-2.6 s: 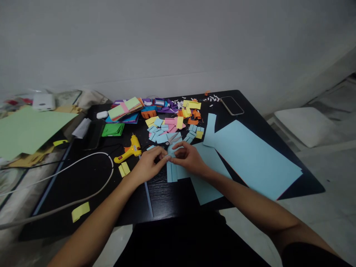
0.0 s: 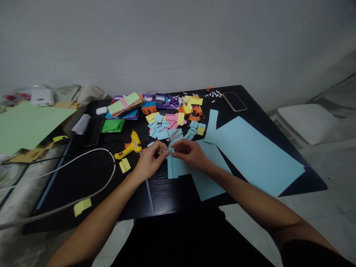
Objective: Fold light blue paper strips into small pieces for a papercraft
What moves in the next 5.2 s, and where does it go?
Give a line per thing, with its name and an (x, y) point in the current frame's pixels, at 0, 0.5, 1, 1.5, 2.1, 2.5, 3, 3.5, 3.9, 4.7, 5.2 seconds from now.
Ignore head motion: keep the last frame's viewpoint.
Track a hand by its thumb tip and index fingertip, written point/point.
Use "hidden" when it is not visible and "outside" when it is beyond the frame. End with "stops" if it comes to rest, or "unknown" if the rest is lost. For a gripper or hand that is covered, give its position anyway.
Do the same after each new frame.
left hand: (170, 151)/(167, 152) (171, 153)/(170, 152) (170, 151)/(169, 152) (170, 151)/(168, 152) (170, 152)/(166, 153) (171, 152)/(166, 150) (171, 155)/(168, 146) (171, 155)/(166, 148) (170, 154)/(164, 148) (171, 151)/(163, 147) (132, 148)/(129, 139)
right hand: (171, 156)/(171, 148) (169, 156)/(173, 152) (170, 154)/(171, 151) (171, 153)/(172, 151) (170, 154)/(173, 151) (170, 153)/(174, 150) (170, 154)/(175, 148) (170, 155)/(172, 146) (173, 153)/(171, 146) (173, 149)/(175, 145) (177, 142)/(180, 141)

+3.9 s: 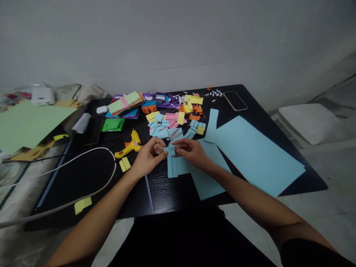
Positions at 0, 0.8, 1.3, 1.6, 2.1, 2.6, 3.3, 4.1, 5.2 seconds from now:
yellow hot glue gun: (133, 145) (133, 145) (134, 144) (135, 144) (151, 141) (161, 147) (162, 149) (160, 146) (132, 147)
small folded light blue paper piece: (170, 151) (171, 148) (176, 145) (174, 144) (176, 142) (176, 142) (178, 140) (176, 141) (172, 148)
left hand: (170, 153)/(164, 147) (170, 150)/(163, 146) (132, 147)/(129, 138) (133, 150)/(130, 143) (152, 146)/(152, 142) (161, 151)/(157, 154) (163, 154)/(158, 157) (161, 151)/(158, 153) (170, 152)/(169, 153)
right hand: (173, 152)/(171, 145) (173, 148)/(175, 145) (177, 141)/(180, 141) (175, 145)/(180, 142) (177, 140)/(181, 138) (177, 142)/(180, 138) (179, 139)/(181, 136) (176, 143)/(179, 139) (170, 153)/(175, 146)

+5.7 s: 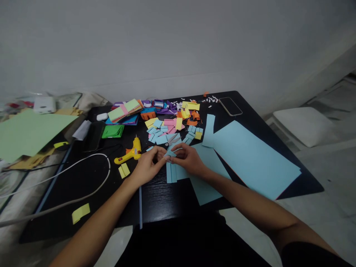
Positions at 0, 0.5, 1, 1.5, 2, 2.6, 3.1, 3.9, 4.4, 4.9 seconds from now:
small folded light blue paper piece: (170, 154) (170, 153) (169, 155) (166, 155) (157, 148) (166, 154) (157, 145) hidden hidden hidden
light blue paper strip: (171, 172) (171, 172) (171, 172) (171, 172) (171, 172) (171, 172) (172, 173) (163, 148) (170, 158) (171, 155)
left hand: (168, 156)/(166, 156) (168, 154)/(167, 157) (170, 158)/(167, 161) (168, 156)/(166, 159) (157, 146)/(154, 150) (169, 156)/(166, 158) (151, 145)/(152, 138) (160, 149)/(155, 145) (168, 162)/(172, 160) (169, 158)/(167, 164)
right hand: (168, 159)/(171, 152) (169, 158)/(172, 151) (167, 160)/(170, 153) (166, 160)/(171, 163) (169, 154)/(171, 157) (168, 158)/(171, 159) (168, 168)/(170, 159) (172, 149)/(176, 148) (174, 149)/(173, 149) (171, 155)/(172, 151)

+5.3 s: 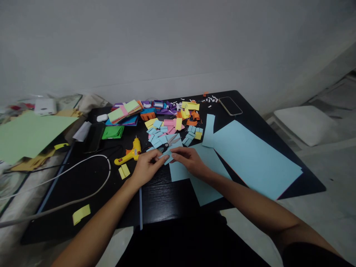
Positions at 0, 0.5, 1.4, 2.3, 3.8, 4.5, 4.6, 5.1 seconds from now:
left hand: (168, 156)/(162, 163) (167, 156)/(168, 150) (168, 157)/(168, 153) (167, 157)/(166, 155) (162, 152)/(161, 154) (161, 152)/(161, 154) (162, 153)/(162, 155) (158, 152)/(159, 153)
right hand: (170, 156)/(167, 154) (169, 157)/(170, 153) (169, 157)/(170, 154) (169, 156)/(170, 154) (168, 158)/(172, 158) (169, 157)/(176, 152) (169, 158)/(175, 154) (171, 154)/(175, 151)

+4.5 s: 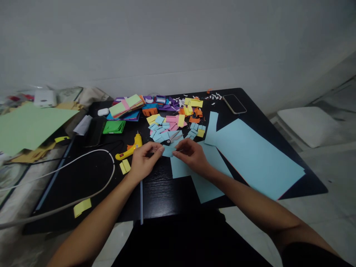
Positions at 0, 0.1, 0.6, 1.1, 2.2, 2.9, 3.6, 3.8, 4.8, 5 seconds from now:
left hand: (163, 148)/(163, 151) (163, 149)/(163, 151) (160, 148)/(161, 149) (163, 148)/(163, 150) (166, 148)/(165, 150) (166, 146)/(163, 148) (170, 153)/(169, 154) (170, 153)/(170, 155) (169, 148)/(167, 150) (168, 147)/(168, 150)
right hand: (171, 154)/(178, 149) (171, 155)/(177, 151) (173, 150)/(176, 148) (172, 150)/(175, 151) (172, 151)/(176, 148) (171, 152)/(181, 150) (171, 152)/(174, 150) (171, 152)/(174, 153) (172, 155)/(171, 145) (173, 153)/(171, 145)

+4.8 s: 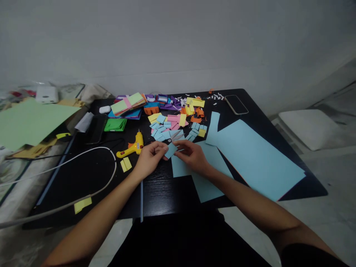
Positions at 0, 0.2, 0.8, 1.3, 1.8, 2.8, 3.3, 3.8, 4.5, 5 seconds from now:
right hand: (173, 154)/(172, 145) (174, 152)/(172, 144) (174, 153)/(172, 143) (175, 149)/(174, 146) (173, 150)/(175, 147) (172, 151)/(176, 150) (172, 151)/(176, 149) (176, 152)/(172, 152) (172, 150)/(173, 152) (169, 155)/(174, 154)

